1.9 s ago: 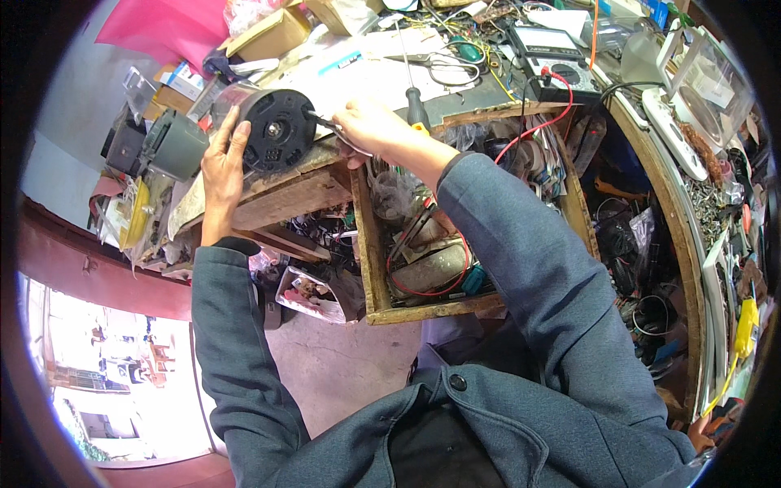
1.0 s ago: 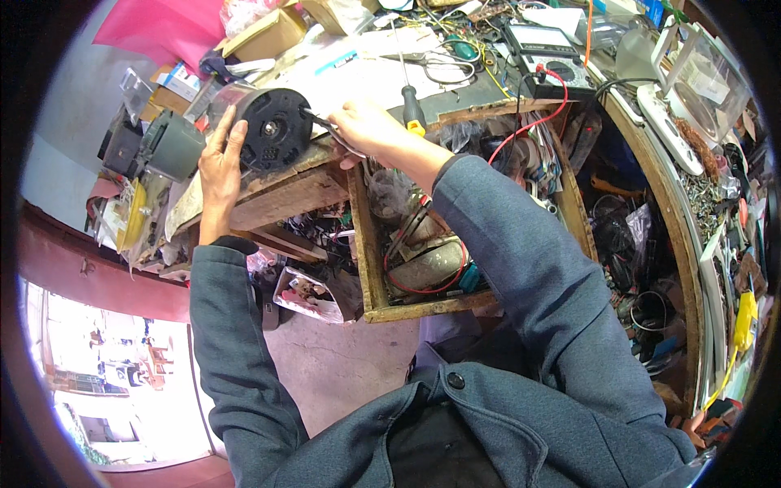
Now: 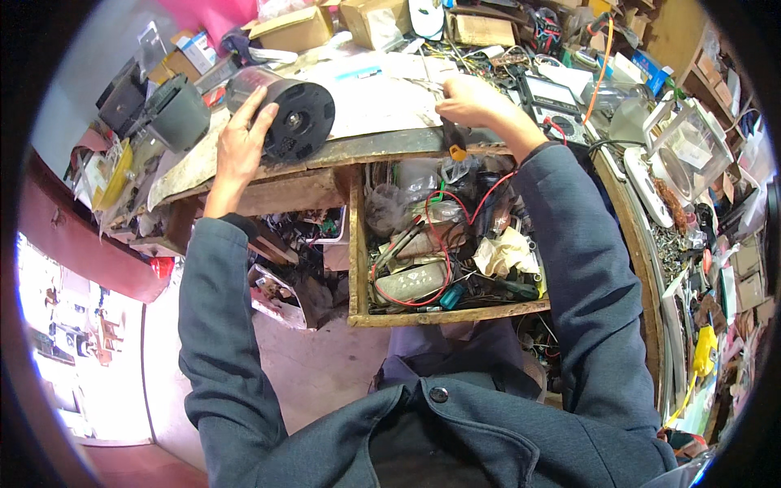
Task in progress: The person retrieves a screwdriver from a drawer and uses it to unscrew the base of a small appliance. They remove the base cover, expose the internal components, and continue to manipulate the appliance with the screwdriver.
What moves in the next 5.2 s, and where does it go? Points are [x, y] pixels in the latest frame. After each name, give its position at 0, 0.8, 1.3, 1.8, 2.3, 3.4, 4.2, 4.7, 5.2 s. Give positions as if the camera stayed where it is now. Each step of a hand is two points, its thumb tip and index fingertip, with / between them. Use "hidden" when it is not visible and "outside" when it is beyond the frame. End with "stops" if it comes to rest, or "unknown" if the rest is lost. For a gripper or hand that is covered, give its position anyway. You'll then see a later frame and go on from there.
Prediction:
round black base cover: [298, 122] [300, 122] [302, 123] [291, 122] [289, 115] [379, 106] [385, 64] [381, 60] [357, 79]
white-handled pliers: [442, 90] [483, 94] [486, 126] stops
right hand: [438, 105]/[452, 102] [488, 93]/[493, 87] [381, 129]/[381, 129] [289, 129]/[306, 103] [274, 131]/[294, 101] [381, 113]/[405, 83] [406, 71]/[416, 47] [386, 55]/[389, 46] [370, 83]/[384, 55]

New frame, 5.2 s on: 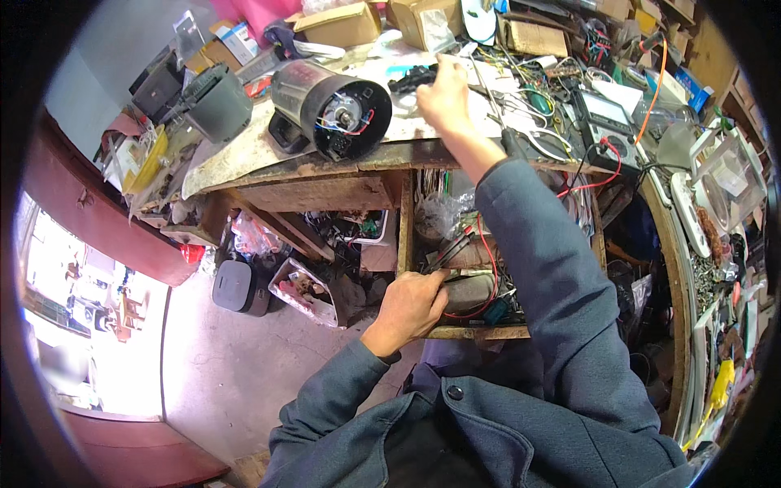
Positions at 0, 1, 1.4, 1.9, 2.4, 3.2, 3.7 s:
left hand: [446, 291]/[446, 276] [440, 299]/[437, 281] [440, 306]/[434, 279] [441, 298]/[436, 289] [448, 290]/[448, 278] stops
right hand: [427, 85]/[441, 57] [329, 157]/[340, 159] [346, 166]/[353, 170] [365, 157]/[371, 157] [461, 110]/[460, 107] [501, 177]/[505, 157] [508, 176]/[509, 152]

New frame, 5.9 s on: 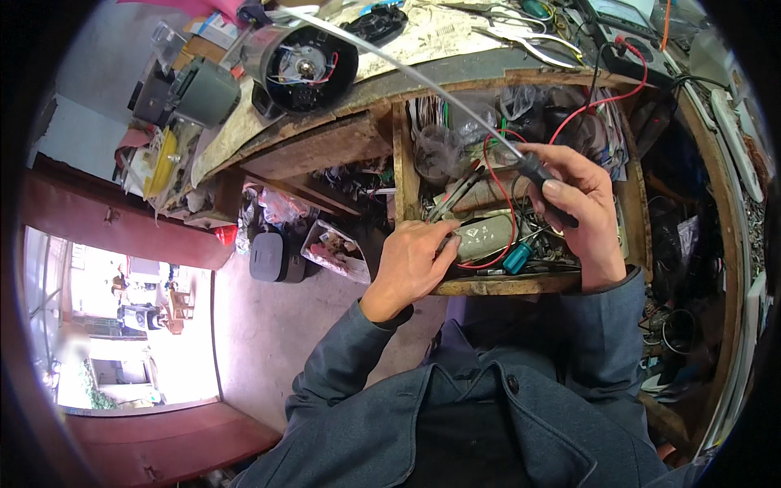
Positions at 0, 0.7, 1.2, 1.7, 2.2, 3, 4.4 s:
long screwdriver with black and yellow handle: [488, 127] [465, 167] [451, 169] [416, 189] [322, 227] [323, 247] [400, 212]
left hand: [456, 242]/[454, 227] [457, 242]/[455, 227] [458, 241]/[457, 226] [460, 242]/[458, 227] [462, 246]/[459, 232] [461, 248]/[462, 232] [295, 105]/[298, 93]
right hand: [547, 186]/[524, 149] [534, 215]/[514, 183] [538, 209]/[519, 180] [544, 224]/[522, 185] [546, 243]/[505, 186] [538, 277]/[568, 245] [523, 286]/[537, 241]

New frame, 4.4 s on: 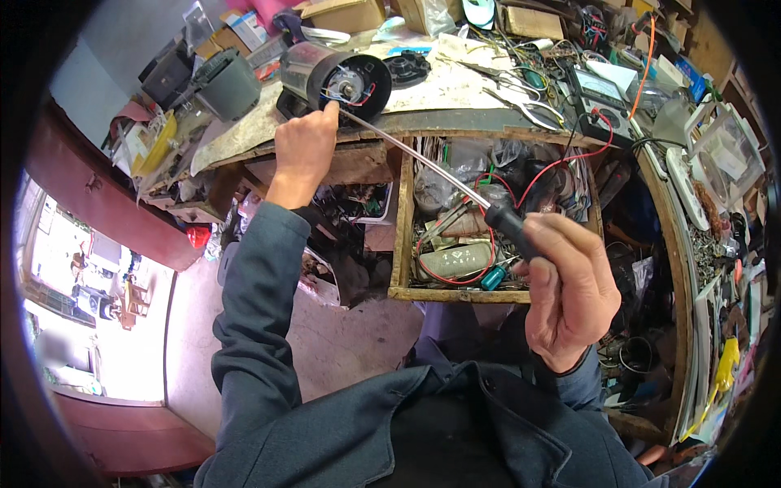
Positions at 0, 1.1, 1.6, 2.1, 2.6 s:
long screwdriver with black and yellow handle: [466, 192] [466, 187] [494, 204] [568, 187] [507, 207]
left hand: [328, 118]/[332, 108] [325, 118]/[328, 116] [341, 113]/[340, 108] [425, 99]/[426, 97] [425, 136]/[434, 143]
right hand: [522, 261]/[540, 215] [524, 252]/[531, 226] [556, 262]/[571, 247] [616, 255]/[624, 244] [557, 265]/[565, 253]

